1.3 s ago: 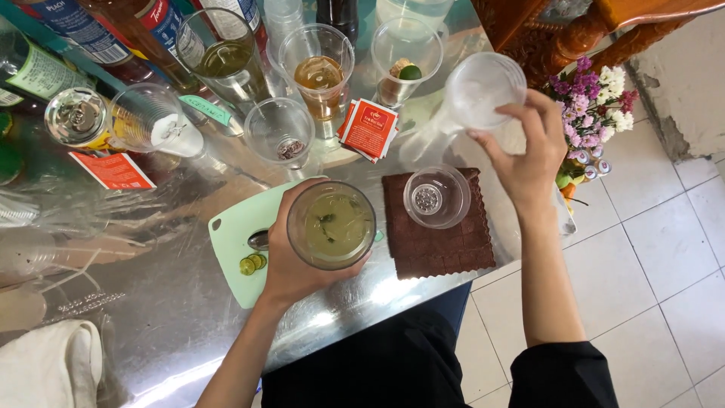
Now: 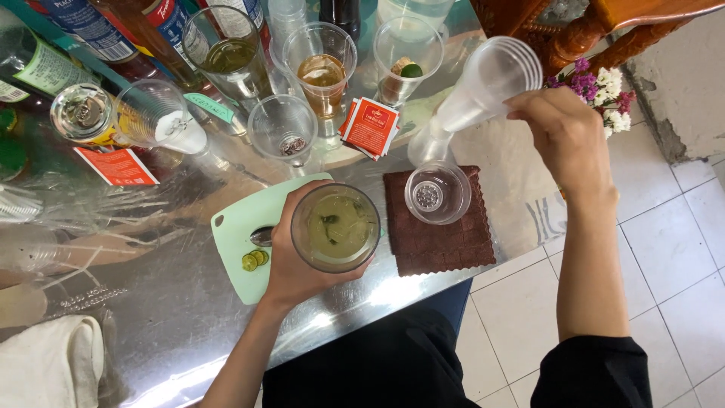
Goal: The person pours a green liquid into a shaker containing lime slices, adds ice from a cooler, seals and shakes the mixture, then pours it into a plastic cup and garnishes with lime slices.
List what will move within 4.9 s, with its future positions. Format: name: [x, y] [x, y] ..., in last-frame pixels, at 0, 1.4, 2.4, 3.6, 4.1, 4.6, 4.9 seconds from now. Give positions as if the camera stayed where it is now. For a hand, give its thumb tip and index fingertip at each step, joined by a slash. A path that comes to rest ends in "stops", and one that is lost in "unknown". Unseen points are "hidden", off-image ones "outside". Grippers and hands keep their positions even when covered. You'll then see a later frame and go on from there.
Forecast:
clear plastic shaker: [334, 228] [270, 255] [139, 249] stops
stack of clear plastic cups: [489, 82] [281, 4] outside [257, 212] [253, 213] [251, 202] [276, 212]
left hand: [371, 259]/[324, 184] [316, 277]/[257, 213] [201, 247]/[77, 237] [294, 248]/[209, 175] [291, 252]/[205, 176] [282, 241]/[211, 158] [320, 257]/[189, 117]
right hand: [526, 106]/[512, 111] outside outside unknown

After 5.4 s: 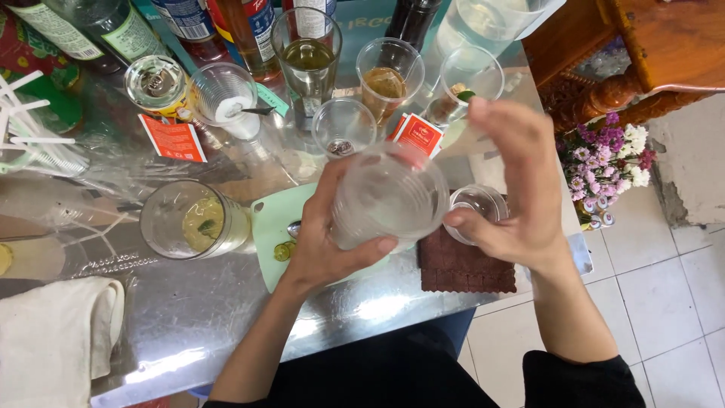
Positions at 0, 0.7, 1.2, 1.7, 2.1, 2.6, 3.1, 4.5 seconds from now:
stack of clear plastic cups: [385, 202] [406, 236] [370, 235] [370, 235] [354, 358] [331, 371] [305, 329] [569, 146]
clear plastic serving cup: [393, 193] [420, 227] [515, 141] [530, 128] [379, 214] [260, 164] [271, 150] [271, 150]
left hand: [395, 239]/[368, 159] [421, 278]/[401, 207] [382, 286]/[354, 189] [385, 296]/[359, 195] [346, 398]/[375, 339] outside/[339, 350] [252, 380]/[255, 304] [272, 314]/[231, 286]
right hand: [449, 215]/[461, 150] [489, 285]/[467, 272] [549, 135]/[553, 135] [572, 142]/[573, 139] [422, 253]/[405, 240] [273, 191]/[277, 189] [385, 223]/[346, 193] [588, 179]/[589, 136]

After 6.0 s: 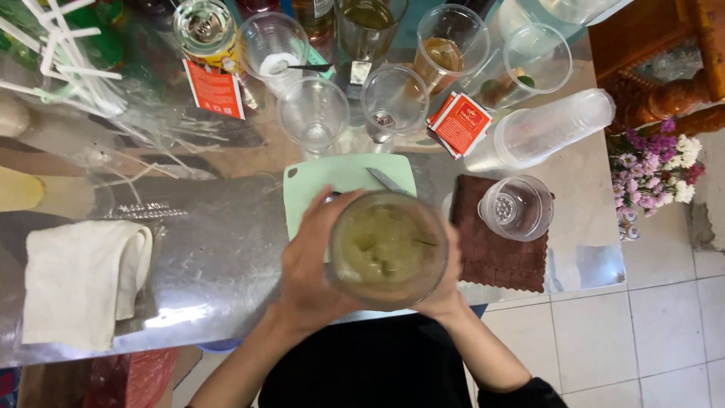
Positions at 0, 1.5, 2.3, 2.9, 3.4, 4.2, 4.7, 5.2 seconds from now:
clear plastic shaker: [387, 249] [679, 198] outside outside outside [690, 210] [698, 233] [715, 223]
clear plastic serving cup: [314, 113] [516, 225] [624, 245] [651, 258] [631, 260] [591, 258] [581, 244] [570, 247]
left hand: [391, 296]/[358, 203] [512, 261]/[495, 187] [605, 286]/[612, 197] [632, 303]/[644, 205] [617, 301]/[611, 209] [589, 297]/[569, 204] [575, 287]/[559, 191] [566, 290]/[553, 197]
right hand: [349, 296]/[379, 205] [610, 202]/outside outside outside outside outside outside unknown

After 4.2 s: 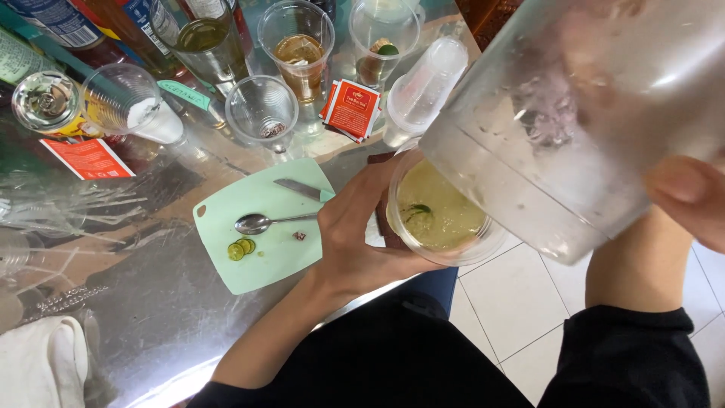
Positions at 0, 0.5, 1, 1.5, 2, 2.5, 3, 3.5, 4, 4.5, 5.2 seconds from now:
clear plastic shaker: [578, 119] [606, 134] [597, 124] [573, 100] [368, 108] [150, 197] [101, 187] stops
clear plastic serving cup: [444, 206] [432, 196] [426, 201] [428, 207] [388, 281] [258, 360] [235, 351] [208, 331] [210, 325] [213, 317] [301, 263]
bunch of lime slices: [241, 248] [241, 248] [241, 248] [241, 248] [241, 248] [241, 248] [241, 248] [241, 248] [243, 249] [242, 254] [272, 255]
left hand: [473, 239]/[412, 162] [458, 234]/[399, 154] [452, 240]/[398, 160] [458, 239]/[396, 165] [410, 301]/[354, 234] [299, 368]/[229, 323] [273, 356]/[203, 326] [248, 336]/[170, 312] [246, 336]/[173, 311] [246, 329]/[178, 302] [321, 289]/[286, 231]
right hand: [638, 142]/[614, 106] [701, 138]/[696, 119] unknown

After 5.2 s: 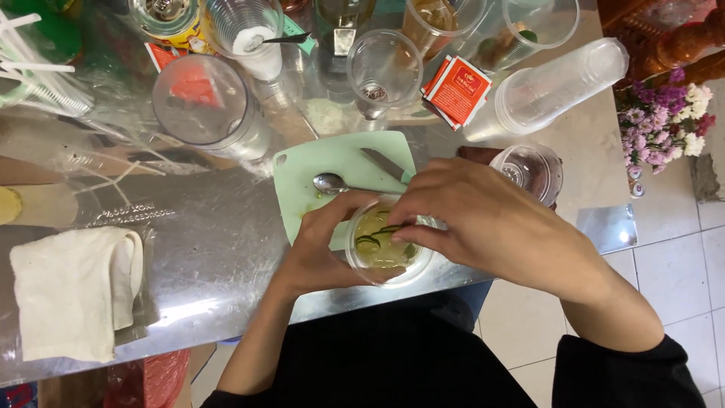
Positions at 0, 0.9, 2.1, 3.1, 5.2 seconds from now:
clear plastic serving cup: [387, 241] [400, 236] [296, 234] [305, 224] [162, 250]
bunch of lime slices: [387, 230] [388, 218] [280, 226] [300, 217] [105, 261]
left hand: [399, 272]/[381, 204] [412, 266]/[392, 196] [319, 259]/[274, 198] [339, 248]/[298, 190] [215, 257]/[128, 220]
right hand: [394, 241]/[393, 230] [393, 222]/[409, 208] [351, 171]/[351, 162] [597, 143]/[603, 145] unknown

